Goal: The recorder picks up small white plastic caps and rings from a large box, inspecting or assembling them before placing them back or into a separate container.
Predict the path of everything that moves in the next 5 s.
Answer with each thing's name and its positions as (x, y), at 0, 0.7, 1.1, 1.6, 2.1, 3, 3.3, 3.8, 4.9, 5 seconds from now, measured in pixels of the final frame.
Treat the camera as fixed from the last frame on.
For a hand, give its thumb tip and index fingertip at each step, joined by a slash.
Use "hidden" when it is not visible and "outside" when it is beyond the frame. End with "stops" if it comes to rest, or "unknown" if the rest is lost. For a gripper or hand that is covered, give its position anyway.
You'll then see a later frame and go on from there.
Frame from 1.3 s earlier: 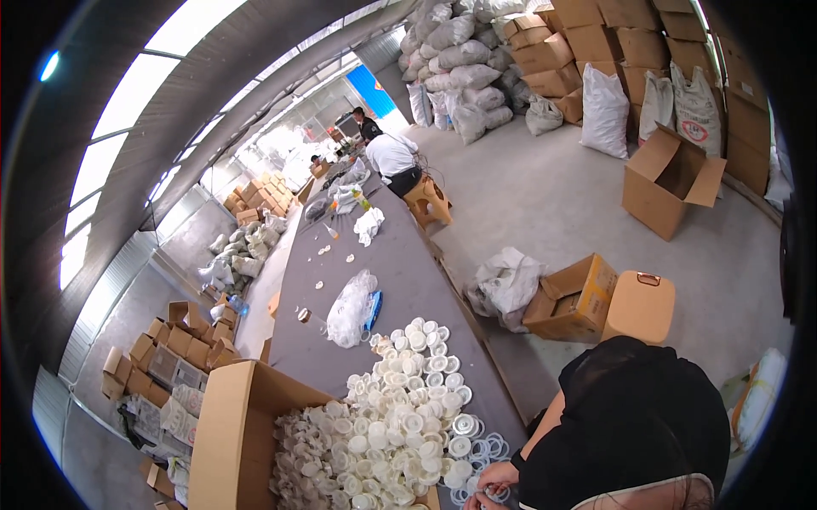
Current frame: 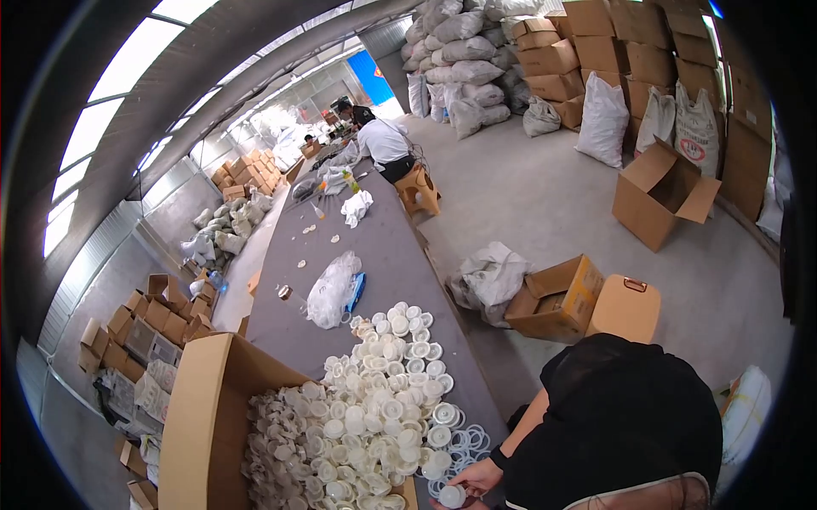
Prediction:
white plastic cap: (452, 496) (477, 491) (453, 472) (421, 495) stops
white plastic cap: hidden outside outside outside (461, 482) (470, 485) (472, 490) (449, 500) (436, 498) (437, 501)
left hand: (434, 492)/(433, 485) (453, 497)/(453, 494) outside outside (446, 508)/outside outside outside (458, 505)/(456, 509) outside outside
right hand: (445, 485)/(452, 494) (459, 483)/(469, 489) (432, 464)/(438, 473) (464, 467)/(465, 476) (463, 474)/(469, 478) (467, 490)/(468, 497) (471, 496)/(475, 497) (457, 500)/(466, 505) (451, 495)/(453, 497) (451, 497)/(452, 499)

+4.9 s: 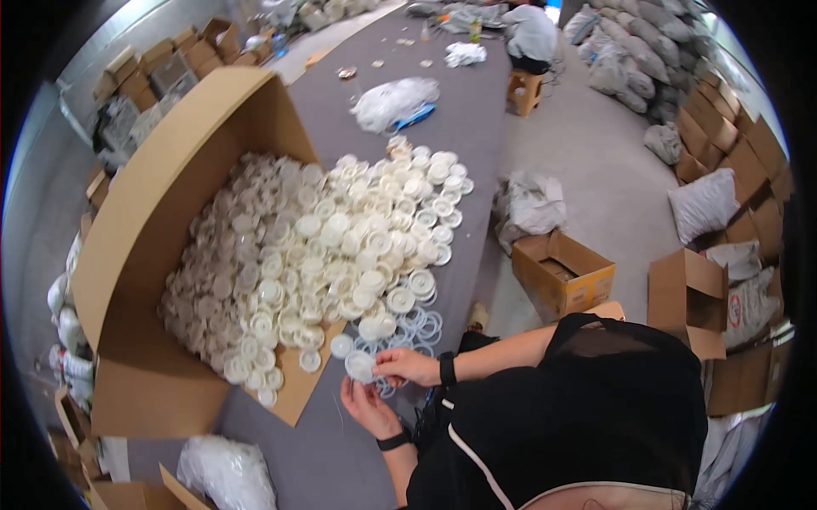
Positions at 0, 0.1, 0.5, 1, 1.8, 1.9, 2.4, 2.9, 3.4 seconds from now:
white plastic cap: (361, 366) (360, 370) (362, 367) (361, 371) (390, 368) (395, 363) (414, 345) (437, 259) (419, 207)
left hand: (356, 385)/(351, 378) (355, 388)/(351, 384) (360, 384)/(359, 382) (352, 385)/(360, 376) (377, 374)/(384, 359) (380, 370)/(389, 355) (398, 305)/(410, 292) (433, 270)/(424, 263) (418, 224)/(402, 218)
right hand: (375, 371)/(374, 374) (373, 374)/(372, 375) (375, 371)/(373, 372) (371, 374)/(373, 378) (391, 348)/(390, 364) (397, 342)/(394, 359) (406, 320)/(414, 338) (441, 242)/(441, 255) (439, 206)/(424, 205)

